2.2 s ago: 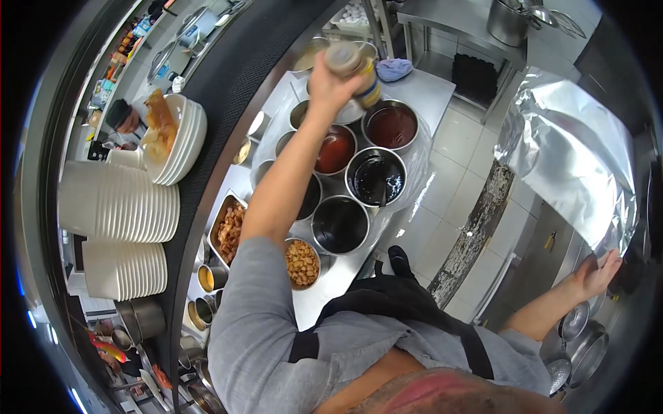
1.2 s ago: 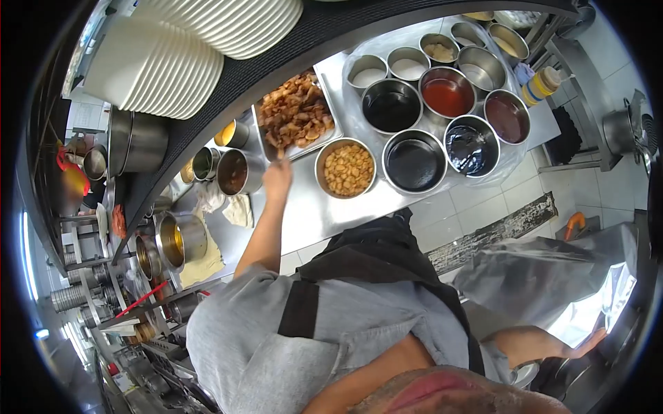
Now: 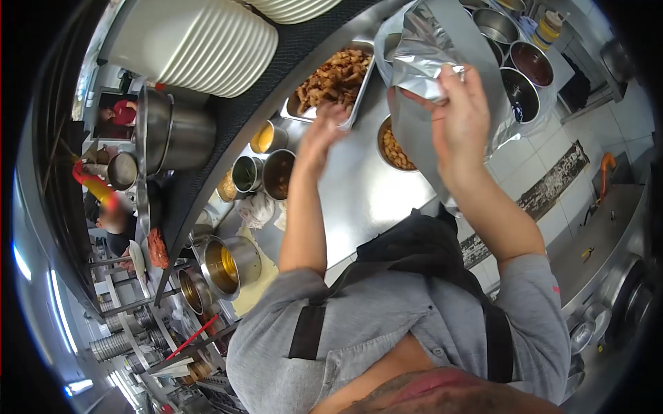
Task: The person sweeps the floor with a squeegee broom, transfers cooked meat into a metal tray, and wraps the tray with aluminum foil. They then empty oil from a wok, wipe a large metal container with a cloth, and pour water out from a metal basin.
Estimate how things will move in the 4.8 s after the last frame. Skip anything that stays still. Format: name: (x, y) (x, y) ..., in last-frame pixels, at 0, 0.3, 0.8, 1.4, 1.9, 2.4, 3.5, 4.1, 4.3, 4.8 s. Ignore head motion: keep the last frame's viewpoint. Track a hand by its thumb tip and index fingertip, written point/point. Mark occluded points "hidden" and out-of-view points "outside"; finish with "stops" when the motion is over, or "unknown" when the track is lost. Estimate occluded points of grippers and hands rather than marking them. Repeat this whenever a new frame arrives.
aluminum foil sheet: (440, 88) (400, 105) (345, 140) (427, 130) (436, 141) (343, 94) (327, 97) (333, 96) stops
left hand: (334, 123)/(329, 102) (352, 137)/(343, 125) (287, 132)/(289, 133) (444, 219)/(448, 198) (357, 156)/(363, 157) (266, 138)/(264, 135) (293, 125)/(288, 125) (307, 114)/(289, 120) (307, 105)/(290, 110) (302, 116)/(292, 116)
right hand: (447, 70)/(443, 67) (356, 87)/(356, 86) (422, 370)/(402, 365) (479, 146)/(477, 140) (485, 156)/(485, 150) (383, 64)/(383, 58) (349, 68)/(356, 60) (351, 70)/(362, 61) (338, 66)/(339, 67) (346, 49)/(348, 45)

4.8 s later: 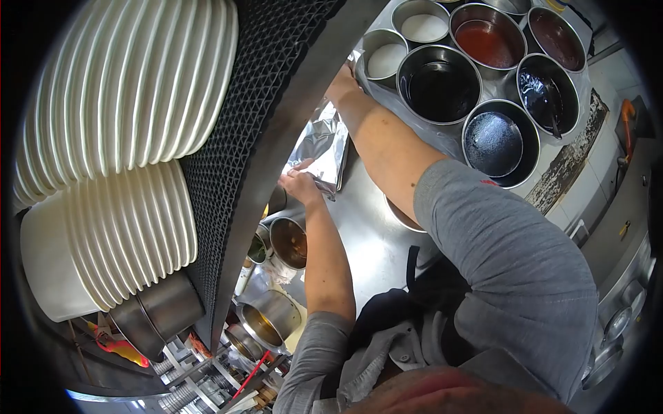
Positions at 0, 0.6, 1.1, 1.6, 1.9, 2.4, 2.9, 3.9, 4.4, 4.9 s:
aluminum foil sheet: (323, 140) (315, 137) (324, 143) (317, 147) (321, 144) (306, 131) (303, 136) (320, 132) (317, 144) (327, 144)
rectangular metal tray of cooked meat: (329, 150) (329, 150) (329, 150) (329, 150) (329, 150) (314, 133) (310, 137) (324, 133) (320, 147) (330, 148)
left hand: (291, 169)/(281, 169) (283, 173)/(284, 169) (285, 172)/(288, 167) (279, 170)/(279, 169) (281, 170)/(284, 169) (267, 165)/(272, 164) (254, 165)/(257, 167) (259, 166)/(261, 167) (269, 169)/(261, 169) (281, 167)/(282, 167)
right hand: (315, 70)/(316, 62) (318, 60)/(319, 59) (320, 56)/(319, 55) (312, 54)/(312, 54) (314, 50)/(315, 51) (320, 50)/(317, 50) (315, 52)/(317, 50) (314, 39)/(311, 39) (293, 70)/(292, 71) (326, 78)/(330, 78)

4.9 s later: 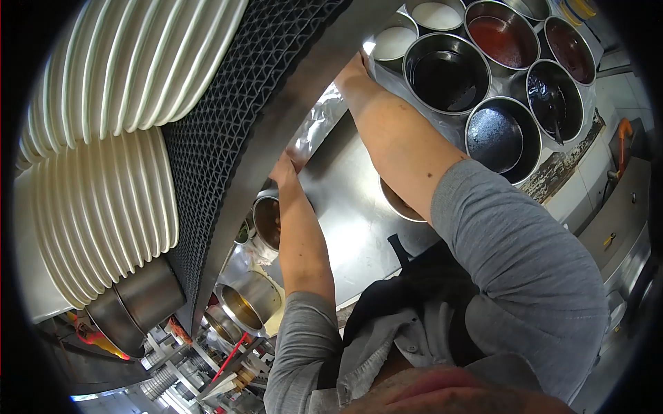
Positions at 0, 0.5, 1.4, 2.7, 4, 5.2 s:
aluminum foil sheet: (319, 122) (316, 121) (271, 157) stops
rectangular metal tray of cooked meat: (322, 126) (320, 125) (298, 92) (298, 92) hidden hidden
red cloth: (177, 330) (177, 330) (177, 330) hidden (174, 332) (369, 392)
left hand: (270, 142)/(271, 143) (265, 143)/(276, 145) (393, 334)/(389, 331) (416, 359)/(418, 353) (189, 334)/(181, 332) (365, 395)/(366, 394)
right hand: (326, 54)/(330, 54) (321, 48)/(321, 44) (319, 345)/(320, 343) (325, 338)/(327, 336) (183, 341)/(178, 340) (301, 366)/(305, 362)

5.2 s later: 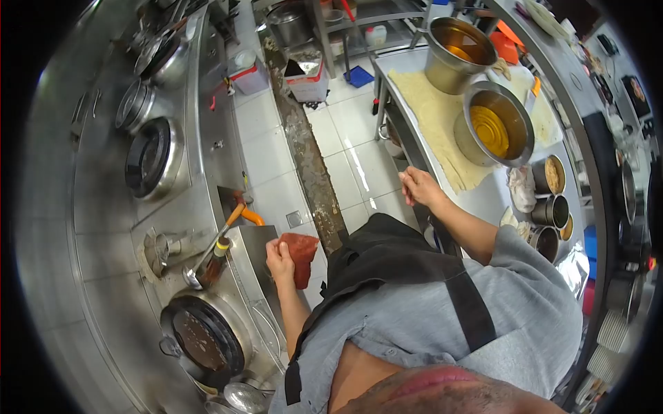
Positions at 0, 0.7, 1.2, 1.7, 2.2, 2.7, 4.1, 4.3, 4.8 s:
red cloth: (298, 256) (282, 195) (251, 175) (206, 120) (225, 118) (220, 70) (234, 235) (257, 275) (231, 357)
left hand: (283, 241)/(280, 238) (270, 179)/(267, 178) (235, 171)/(236, 171) (202, 124)/(202, 125) (214, 117)/(214, 120) (220, 77)/(219, 81) (238, 224)/(235, 233) (243, 276)/(247, 282) (221, 367)/(224, 358)
right hand: (401, 174)/(406, 185) (374, 94)/(375, 106) (303, 97)/(311, 102) (269, 71)/(274, 74) (235, 36)/(237, 36) (238, 68)/(238, 69) (225, 230)/(232, 233) (216, 232)/(221, 236) (230, 222)/(221, 222)

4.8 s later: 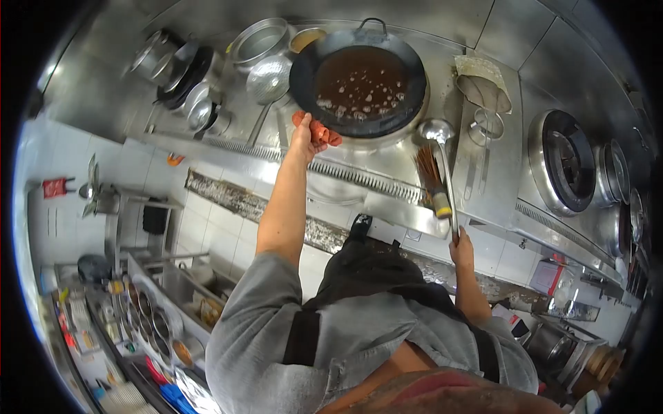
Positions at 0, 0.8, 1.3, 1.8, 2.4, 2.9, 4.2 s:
red cloth: (317, 129) (326, 123) (317, 121) (350, 129) (496, 254) (503, 266) (516, 290)
black two-handled wok: (358, 83) (359, 77) (356, 80) (408, 92) (540, 223) (544, 275) (539, 292)
long metal ladle with wooden handle: (448, 178) (403, 24) (388, 33) (489, 69) (603, 302) (590, 342) (558, 342)
left hand: (309, 114)/(319, 123) (333, 125)/(332, 126) (324, 125)/(320, 125) (353, 133)/(353, 128) (496, 261)/(499, 252) (500, 272)/(502, 273) (514, 294)/(517, 293)
right hand: (455, 237)/(462, 226) (424, 69)/(430, 56) (413, 66)/(415, 59) (506, 131)/(505, 121) (573, 346)/(578, 335) (553, 376)/(567, 362) (546, 349)/(547, 347)

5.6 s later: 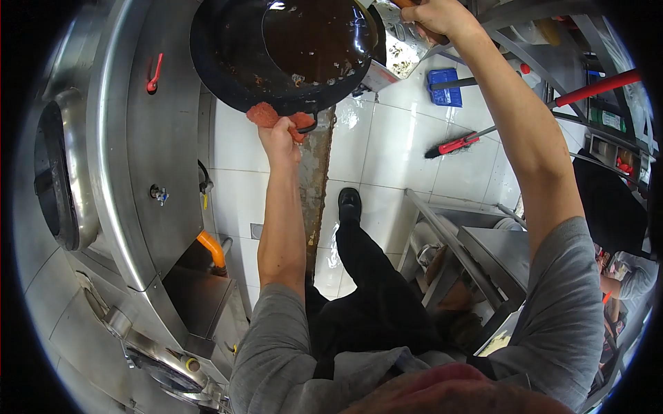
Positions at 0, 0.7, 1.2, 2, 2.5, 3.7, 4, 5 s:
red cloth: (280, 120) (283, 117) (285, 112) (313, 89) (246, 176) outside outside outside
black two-handled wok: (283, 50) (289, 44) (292, 39) (311, 29) (247, 111) outside outside outside
long metal ladle with wooden handle: (406, 6) (416, 8) (426, 12) (453, 16) (448, 23) outside outside outside
left hand: (292, 123)/(283, 109) (294, 119)/(283, 108) (298, 114)/(282, 102) (339, 97)/(309, 95) (257, 175)/(251, 173) outside outside outside
right hand: (402, 16)/(397, 9) (412, 15)/(407, 9) (418, 17)/(415, 14) (450, 23)/(448, 22) (449, 52)/(443, 34) outside outside outside

